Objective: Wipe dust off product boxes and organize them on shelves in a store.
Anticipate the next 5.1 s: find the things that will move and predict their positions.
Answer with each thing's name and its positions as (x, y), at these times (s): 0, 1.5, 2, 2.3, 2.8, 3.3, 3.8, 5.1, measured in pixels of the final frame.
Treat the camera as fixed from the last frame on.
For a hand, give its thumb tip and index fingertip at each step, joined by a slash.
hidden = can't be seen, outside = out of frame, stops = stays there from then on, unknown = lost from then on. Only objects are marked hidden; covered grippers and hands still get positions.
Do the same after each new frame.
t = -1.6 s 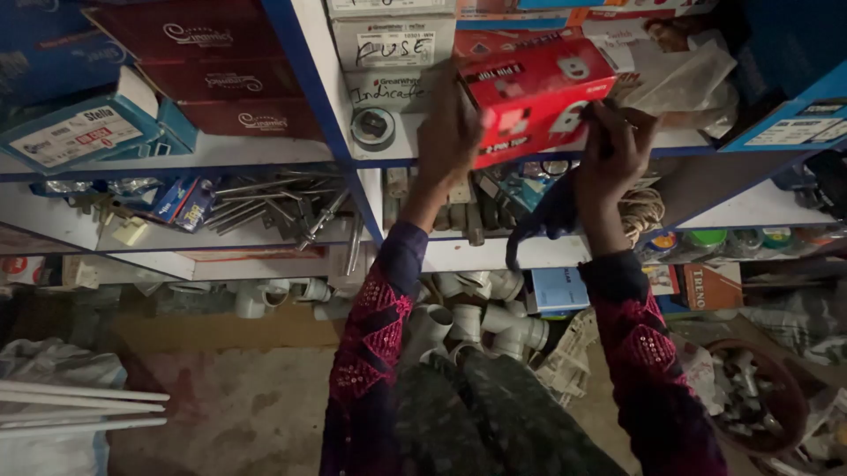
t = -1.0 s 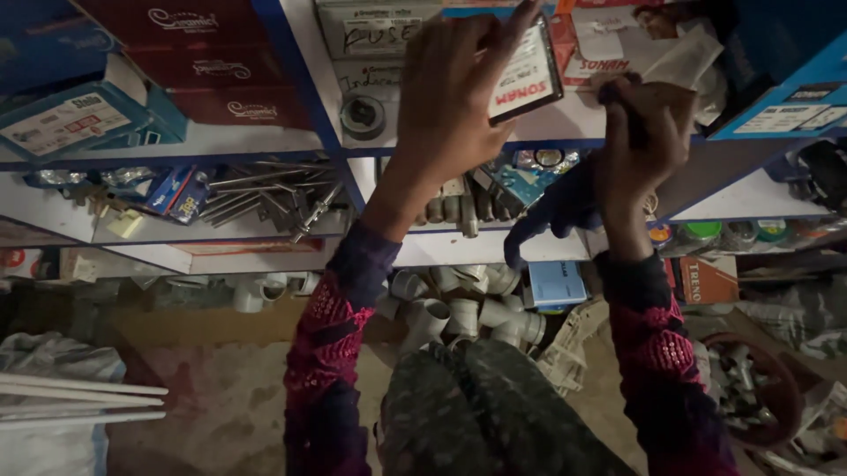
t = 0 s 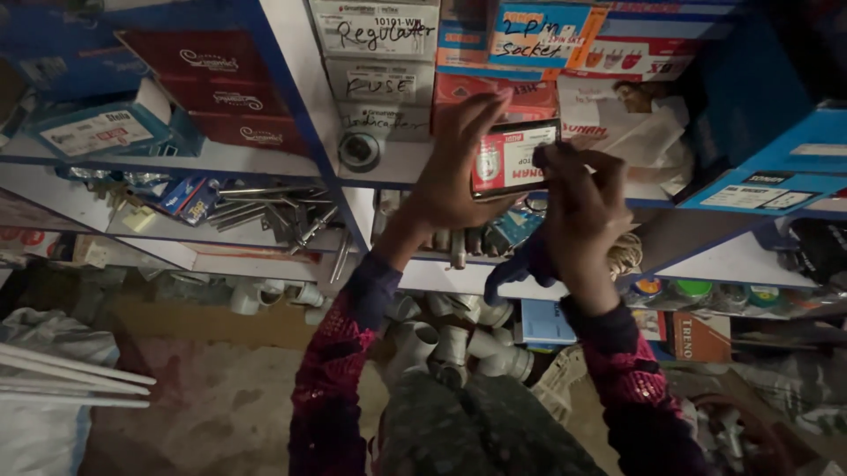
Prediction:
red 2 Pin Top box: (516, 152) (550, 166) (523, 171) (518, 172) (515, 178) (528, 130) stops
dark blue dusting cloth: (529, 258) (540, 269) (552, 285) (549, 286) (542, 297) (539, 265) (536, 246) (539, 257)
left hand: (524, 192)/(502, 99) (545, 208)/(531, 134) (531, 230)/(535, 188) (528, 233)/(464, 179) (517, 219)/(485, 184) (504, 154)/(482, 103) (490, 147)/(482, 105) (478, 135)/(474, 100)
right hand: (548, 165)/(553, 148) (577, 185)/(586, 178) (580, 204)/(583, 182) (573, 207)/(578, 187) (568, 223)/(569, 212) (548, 184)/(541, 162) (507, 143)/(501, 125) (530, 195)/(509, 185)

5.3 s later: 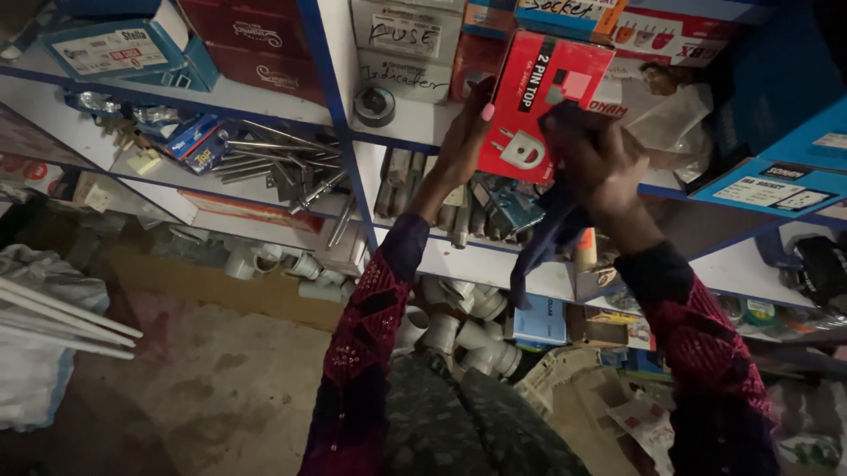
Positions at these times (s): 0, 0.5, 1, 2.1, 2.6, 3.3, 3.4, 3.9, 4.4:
red 2 Pin Top box: (543, 106) (542, 102) (547, 90) (545, 105) (551, 95) (530, 116) (525, 109) stops
dark blue dusting cloth: (549, 231) (535, 231) (527, 221) (557, 220) (566, 218) (559, 226) (546, 228) (554, 232) (533, 210)
left hand: (490, 108)/(491, 76) (483, 102)/(498, 78) (485, 101)/(495, 77) (492, 106)/(492, 79) (525, 144)/(498, 71) (501, 155)/(482, 82) (497, 153)/(482, 78) (492, 153)/(467, 68) (493, 154)/(471, 69)
right hand: (563, 140)/(552, 120) (517, 165)/(492, 147) (505, 114)/(492, 97) (559, 166)/(545, 153) (590, 143)/(586, 136) (604, 119)/(609, 108) (585, 137)/(592, 122) (591, 113)/(594, 91) (568, 110)/(565, 88)

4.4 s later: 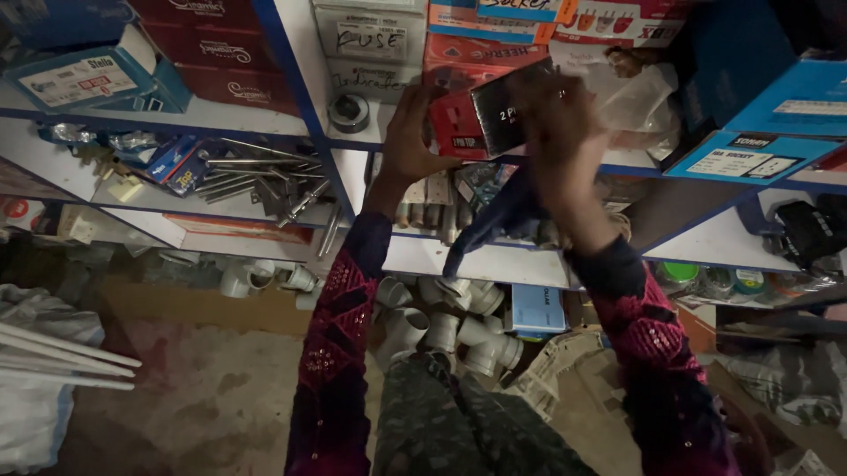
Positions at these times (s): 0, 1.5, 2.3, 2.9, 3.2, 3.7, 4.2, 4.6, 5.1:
red 2 Pin Top box: (490, 112) (498, 124) (511, 125) (505, 136) (523, 128) (518, 109) stops
dark blue dusting cloth: (506, 212) (491, 221) (507, 250) (529, 254) (535, 250) (529, 226) (494, 215) (498, 214) (501, 239)
left hand: (465, 158)/(433, 76) (478, 155)/(444, 78) (485, 159)/(460, 98) (443, 172)/(447, 156) (476, 161)/(458, 137) (488, 156)/(452, 84) (489, 165)/(445, 84) (489, 168)/(448, 85) (467, 118)/(443, 85)
right hand: (530, 110)/(524, 90) (503, 140)/(489, 110) (521, 168)/(521, 164) (547, 160)/(551, 146) (566, 152)/(570, 140) (561, 125)/(568, 121) (553, 115)/(561, 109) (552, 112)/(557, 107) (546, 143)/(550, 133)

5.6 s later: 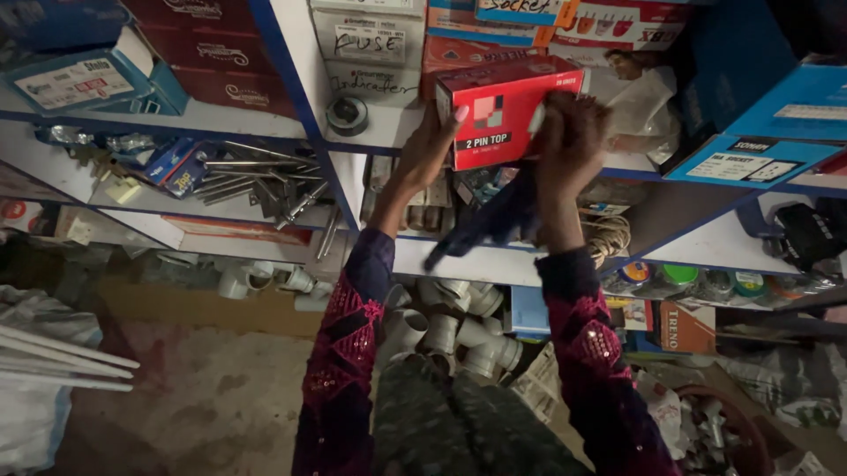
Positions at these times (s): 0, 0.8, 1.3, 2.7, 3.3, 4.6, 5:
red 2 Pin Top box: (511, 114) (521, 120) (513, 121) (519, 119) (523, 123) (525, 129) (522, 116)
dark blue dusting cloth: (500, 218) (534, 224) (498, 217) (480, 228) (494, 214) (536, 238) (542, 228)
left hand: (459, 113)/(444, 87) (471, 142)/(464, 86) (479, 146)/(464, 83) (475, 145)/(463, 84) (478, 148)/(461, 86) (484, 200)/(451, 80) (495, 176)/(451, 71)
right hand: (546, 123)/(550, 112) (560, 122)/(564, 111) (566, 109)/(568, 97) (480, 163)/(468, 144) (482, 118)/(470, 98) (590, 149)/(603, 137) (595, 153)/(614, 142)

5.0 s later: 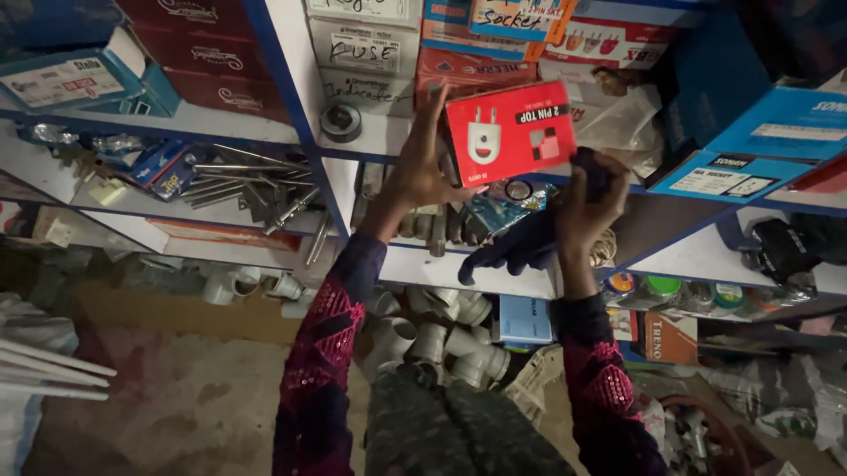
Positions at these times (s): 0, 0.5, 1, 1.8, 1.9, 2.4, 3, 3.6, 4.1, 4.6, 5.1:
dark blue dusting cloth: (527, 241) (519, 249) (535, 227) (459, 216) (464, 226) (456, 229) (479, 256) (524, 235) (518, 250) (527, 241) (501, 229)
left hand: (482, 189)/(440, 86) (451, 179)/(450, 97) (460, 177)/(439, 92) (453, 149)/(433, 93) (462, 177)/(435, 91) (449, 151)/(424, 94) (468, 179)/(431, 90) (469, 193)/(436, 84) (479, 165)/(437, 76) (463, 176)/(454, 104) (461, 176)/(450, 100)
right hand: (579, 170)/(597, 160) (548, 159)/(548, 154) (561, 120)/(567, 105) (466, 157)/(463, 131) (469, 153)/(458, 128) (452, 156)/(441, 137) (487, 174)/(483, 157) (555, 145)/(561, 132) (552, 165)/(557, 150) (561, 137)/(570, 128) (539, 126)/(553, 117)

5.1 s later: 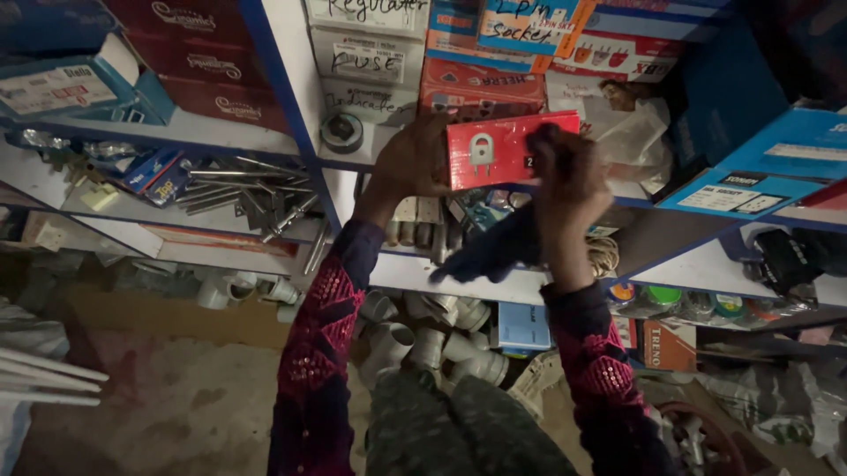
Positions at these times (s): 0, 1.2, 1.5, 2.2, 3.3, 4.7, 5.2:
red 2 Pin Top box: (511, 148) (511, 139) (508, 138) (518, 151) (555, 152) stops
dark blue dusting cloth: (503, 246) (477, 226) (492, 240) (528, 248) (532, 268) (528, 267) (510, 265)
left hand: (461, 188)/(452, 113) (465, 176)/(440, 109) (470, 178)/(444, 105) (468, 186)/(464, 115) (534, 185)/(525, 113) (532, 190)/(519, 117) (530, 185)/(521, 121)
right hand: (542, 142)/(557, 134) (467, 178)/(466, 158) (553, 135)/(558, 118) (565, 166)/(573, 152) (579, 160)/(581, 134) (575, 175)/(581, 159) (524, 176)/(527, 159)

